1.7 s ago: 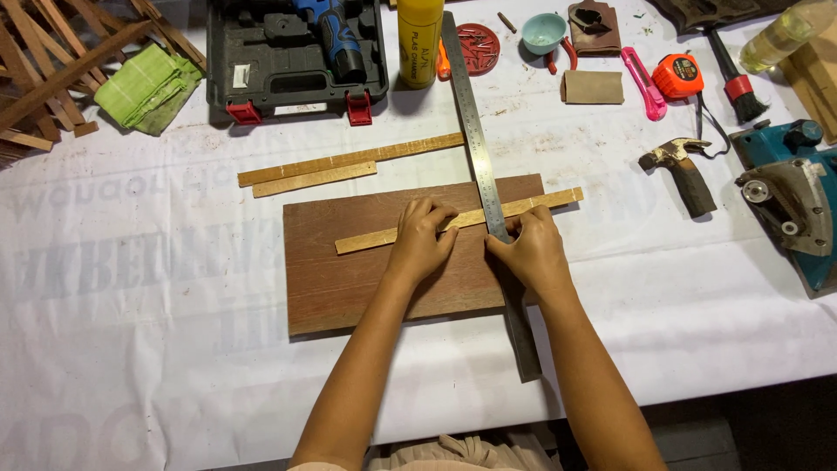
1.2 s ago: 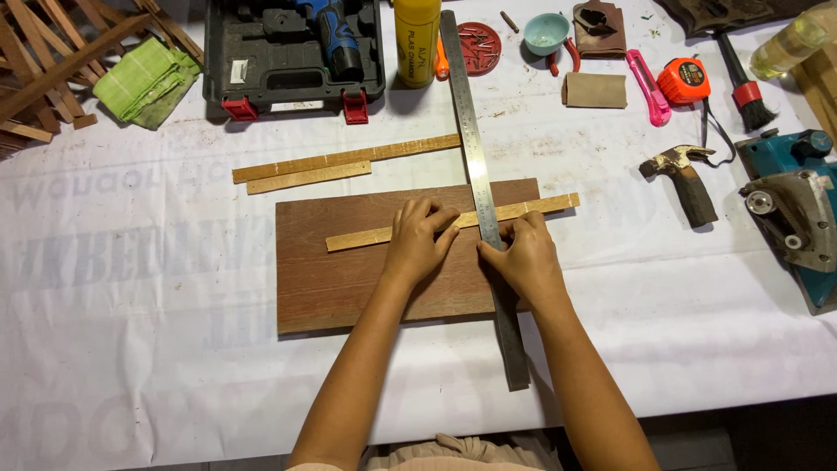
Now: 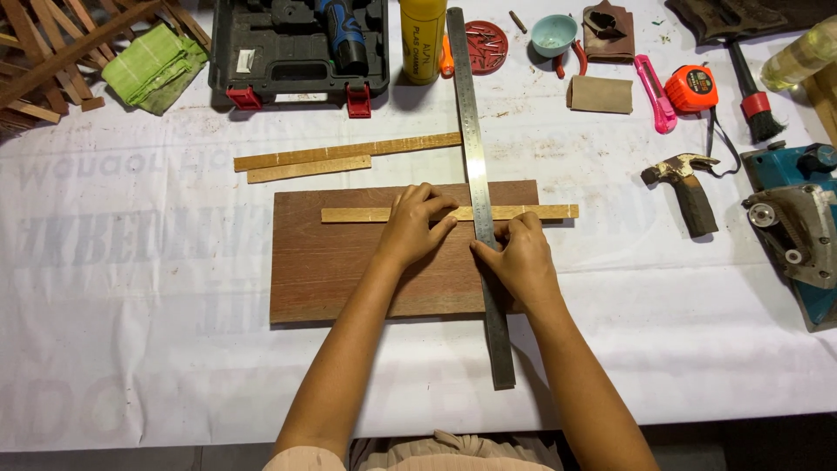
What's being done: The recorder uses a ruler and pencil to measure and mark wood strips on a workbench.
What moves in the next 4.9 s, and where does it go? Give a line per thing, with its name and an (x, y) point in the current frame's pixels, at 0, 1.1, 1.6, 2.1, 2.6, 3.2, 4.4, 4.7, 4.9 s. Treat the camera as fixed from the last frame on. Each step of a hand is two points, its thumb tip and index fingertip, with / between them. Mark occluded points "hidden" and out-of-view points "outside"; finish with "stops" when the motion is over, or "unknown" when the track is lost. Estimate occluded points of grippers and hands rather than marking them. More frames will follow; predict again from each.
long steel ruler: (480, 199) (479, 205) (478, 203) (478, 203) (471, 209) (460, 205) (468, 204) stops
light wood strip with white marks: (451, 213) (450, 220) (450, 219) (451, 221) (444, 221) (482, 217) (488, 218) stops
left hand: (457, 223)/(453, 209) (462, 228)/(454, 215) (463, 227)/(455, 215) (459, 234)/(453, 214) (402, 233)/(402, 218) (442, 228)/(443, 213) stops
right hand: (474, 247)/(499, 241) (491, 239)/(487, 234) (471, 228)/(470, 215) (486, 201)/(481, 190) (480, 234)/(474, 226) (464, 244)/(465, 232) (462, 240)/(469, 220) (466, 231)/(463, 222) (467, 231)/(461, 222)

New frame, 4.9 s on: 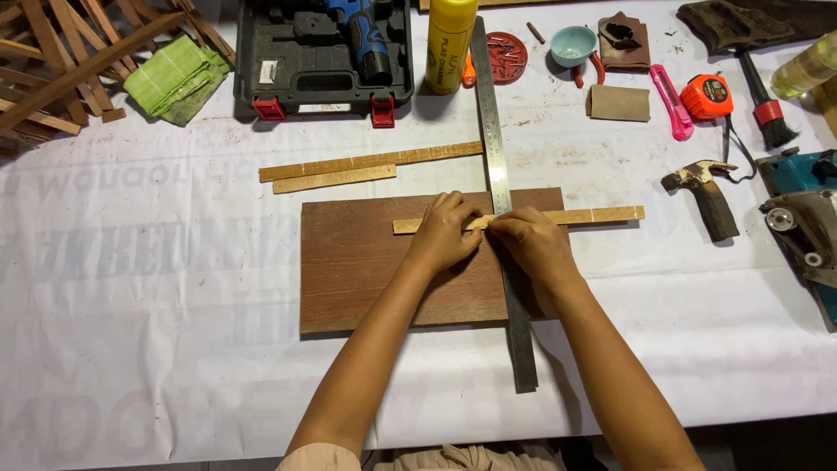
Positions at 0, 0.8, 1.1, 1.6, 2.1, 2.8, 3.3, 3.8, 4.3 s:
light wood strip with white marks: (521, 220) (515, 222) (525, 219) (557, 217) (567, 217) stops
left hand: (478, 231)/(476, 216) (434, 236)/(434, 218) (440, 234)/(439, 219) (473, 229)/(471, 215) (474, 230)/(472, 212) (477, 230)/(473, 213) (479, 227)/(476, 213) (487, 235)/(479, 215) (489, 236)/(483, 215)
right hand: (500, 232)/(494, 223) (515, 213)/(515, 202) (503, 237)/(505, 225) (498, 233)/(498, 226) (492, 237)/(492, 222) (477, 263)/(477, 255) (473, 266)/(473, 260) (477, 266)/(472, 255) (478, 265)/(478, 255)

